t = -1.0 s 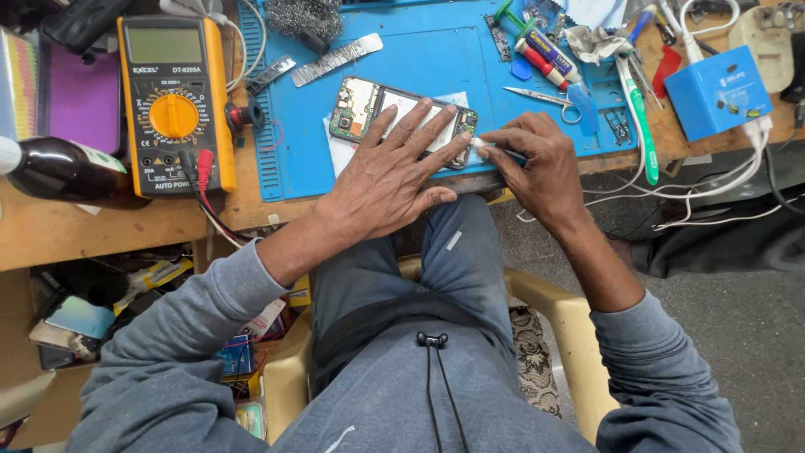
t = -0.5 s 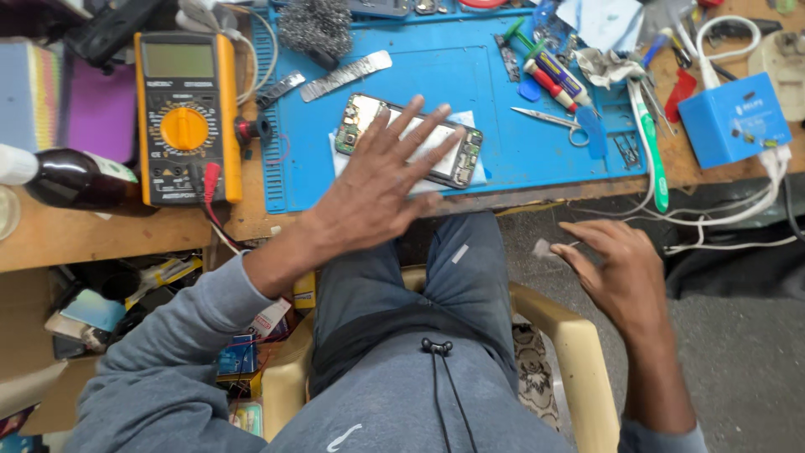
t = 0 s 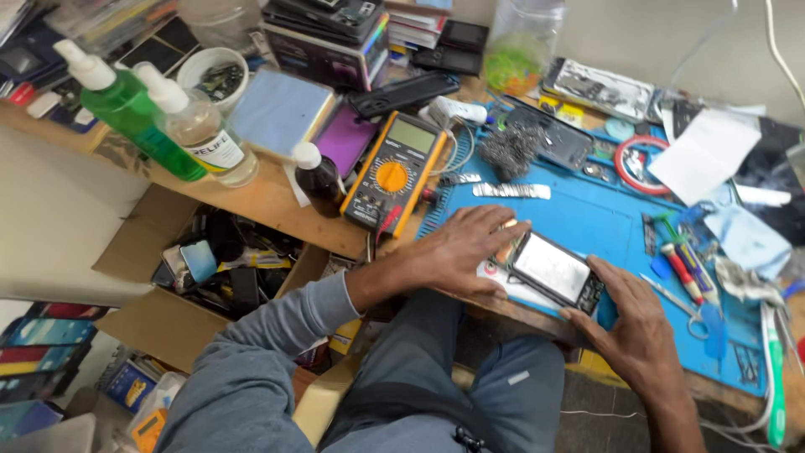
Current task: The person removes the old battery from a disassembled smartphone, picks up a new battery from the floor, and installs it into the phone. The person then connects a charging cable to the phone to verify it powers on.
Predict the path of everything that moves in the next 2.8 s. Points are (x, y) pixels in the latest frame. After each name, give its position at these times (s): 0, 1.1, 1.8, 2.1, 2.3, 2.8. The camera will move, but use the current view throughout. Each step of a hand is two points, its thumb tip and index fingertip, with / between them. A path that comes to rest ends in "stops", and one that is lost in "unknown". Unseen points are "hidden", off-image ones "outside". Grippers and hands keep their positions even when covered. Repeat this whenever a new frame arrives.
disassembled smartphone: (548, 268) (537, 234) (523, 251) stops
white cleaning cloth sheet: (528, 287) hidden (514, 260) stops
left hand: (500, 295)/(524, 224) (494, 268)/(509, 216) (464, 269)/(482, 219) (459, 268)/(474, 220) (447, 260)/(460, 215) (442, 254)/(451, 208)

